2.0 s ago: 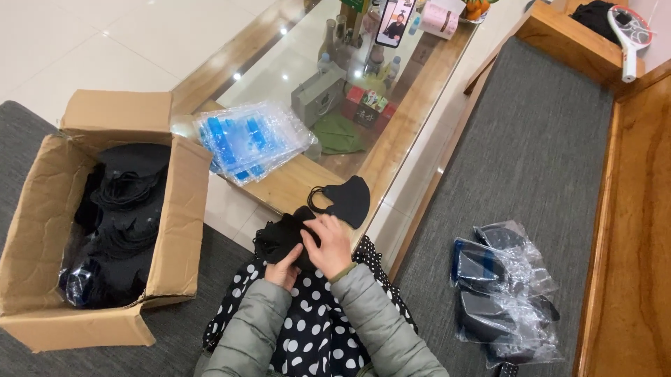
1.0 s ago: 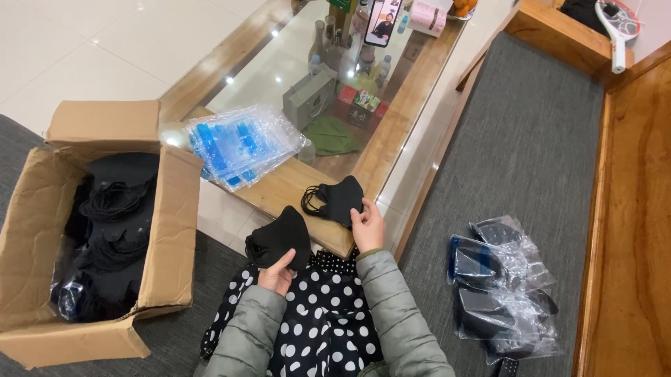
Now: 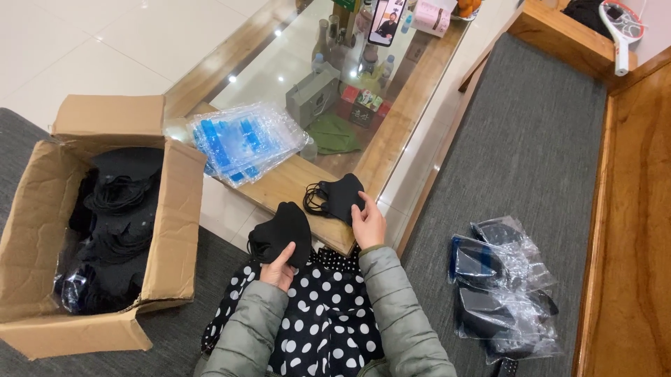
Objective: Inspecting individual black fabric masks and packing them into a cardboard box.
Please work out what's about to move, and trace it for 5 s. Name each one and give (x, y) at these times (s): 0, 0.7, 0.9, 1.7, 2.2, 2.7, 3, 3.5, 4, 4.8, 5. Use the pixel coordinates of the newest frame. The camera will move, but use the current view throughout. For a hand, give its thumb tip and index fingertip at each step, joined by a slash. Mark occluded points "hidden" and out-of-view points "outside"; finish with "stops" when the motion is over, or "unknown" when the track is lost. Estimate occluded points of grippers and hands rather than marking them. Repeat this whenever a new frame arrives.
black fabric mask: hidden (291, 234) (294, 226) (339, 193) (342, 193) (345, 193) (345, 193) (345, 193) (345, 193) hidden hidden
black fabric mask: hidden hidden hidden hidden hidden hidden hidden (297, 225) (322, 196) (343, 195) (343, 194)
right hand: (355, 207)/(359, 193) (300, 223)/(294, 215) (301, 232)/(302, 224) (353, 202)/(358, 199) (331, 208)/(335, 183) (320, 214)/(317, 194) (304, 221)/(302, 200) (301, 240)/(301, 236) (335, 210)/(336, 203) (355, 209)/(367, 196) (354, 209)/(364, 196)

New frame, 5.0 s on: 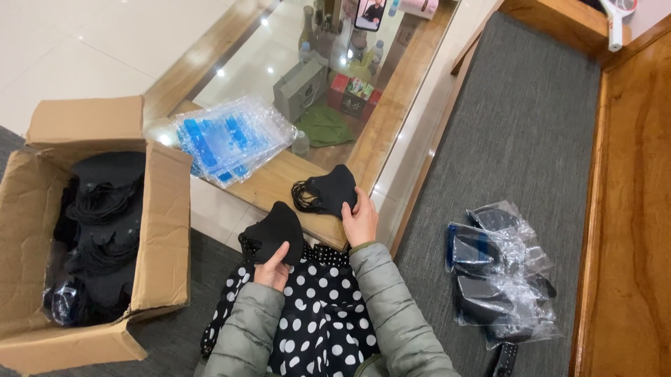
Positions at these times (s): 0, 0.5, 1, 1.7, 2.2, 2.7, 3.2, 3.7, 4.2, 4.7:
black fabric mask: hidden hidden (284, 235) (294, 225) (334, 190) (333, 189) (334, 191) (334, 191) (334, 191) hidden
black fabric mask: hidden hidden hidden hidden hidden hidden hidden (285, 235) (291, 224) (333, 188)
right hand: (346, 203)/(356, 189) (349, 201)/(352, 189) (296, 222)/(291, 210) (322, 216)/(313, 212) (351, 201)/(357, 190) (350, 203)/(353, 187) (306, 218)/(306, 200) (298, 223)/(299, 218) (302, 241)/(301, 233) (347, 200)/(351, 195)

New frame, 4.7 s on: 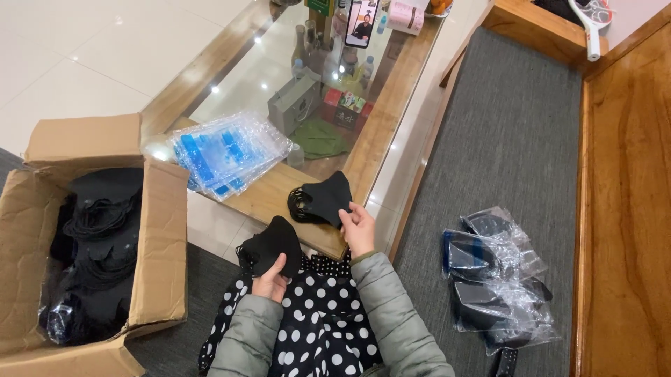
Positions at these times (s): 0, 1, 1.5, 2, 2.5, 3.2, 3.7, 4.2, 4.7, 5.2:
black fabric mask: hidden hidden (282, 246) (288, 235) (320, 198) (329, 200) stops
right hand: (342, 210)/(346, 205) (343, 212)/(347, 197) (290, 233)/(286, 219) (294, 254)/(294, 246) (333, 212)/(338, 205) (342, 211)/(347, 195) (342, 211)/(345, 198) (298, 225)/(298, 208) (289, 247)/(290, 239) (298, 251)/(294, 244)

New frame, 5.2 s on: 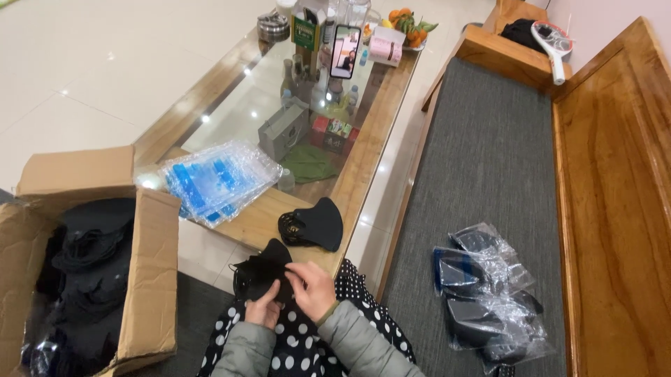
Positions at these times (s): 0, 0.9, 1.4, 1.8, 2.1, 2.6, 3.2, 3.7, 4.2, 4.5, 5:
black fabric mask: (275, 259) (320, 219) (318, 218) (321, 220) (321, 220) (321, 220) (321, 220) hidden hidden hidden hidden
black fabric mask: hidden hidden hidden hidden hidden (278, 265) (296, 233) (317, 221) stops
right hand: (289, 273)/(286, 266) (335, 230)/(345, 214) (302, 243)/(301, 221) (303, 243)/(302, 221) (283, 259)/(281, 237) (286, 265)/(288, 256) (309, 240)/(308, 237) (333, 227)/(337, 218) (331, 228)/(331, 218) (331, 228)/(331, 219) (285, 254)/(284, 241)

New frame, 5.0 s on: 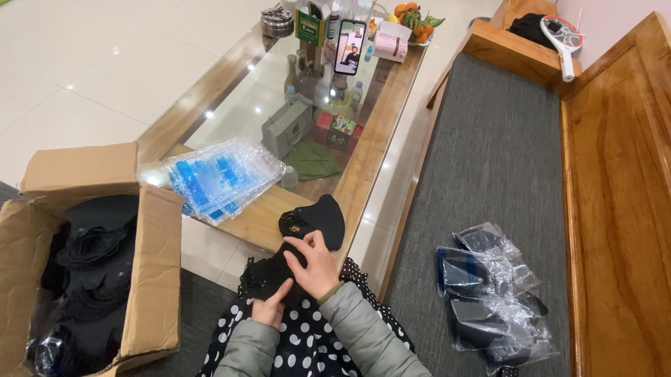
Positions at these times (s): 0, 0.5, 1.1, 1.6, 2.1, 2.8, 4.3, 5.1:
black fabric mask: (278, 266) (279, 261) (287, 249) (321, 218) (319, 218) (323, 217) hidden hidden
right hand: (287, 252)/(286, 239) (286, 265)/(288, 253) (303, 245)/(302, 238) (335, 224)/(341, 214) (333, 226)/(335, 212) (306, 238)/(303, 230) (325, 227)/(333, 220) (331, 227)/(335, 212)

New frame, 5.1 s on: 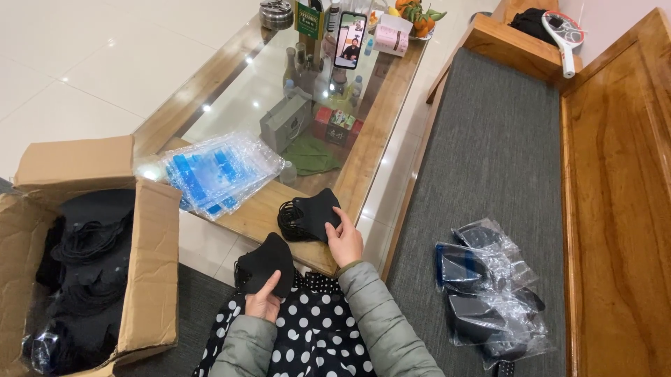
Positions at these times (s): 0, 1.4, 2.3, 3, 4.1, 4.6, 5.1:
black fabric mask: hidden (276, 255) (317, 213) stops
black fabric mask: hidden hidden hidden hidden (275, 267) (278, 255) (294, 220)
right hand: (329, 224)/(333, 209) (285, 277)/(284, 269) (334, 223)/(339, 211) (320, 228)/(325, 211) (287, 253)/(284, 247) (287, 275)/(286, 266) (312, 231)/(317, 220)

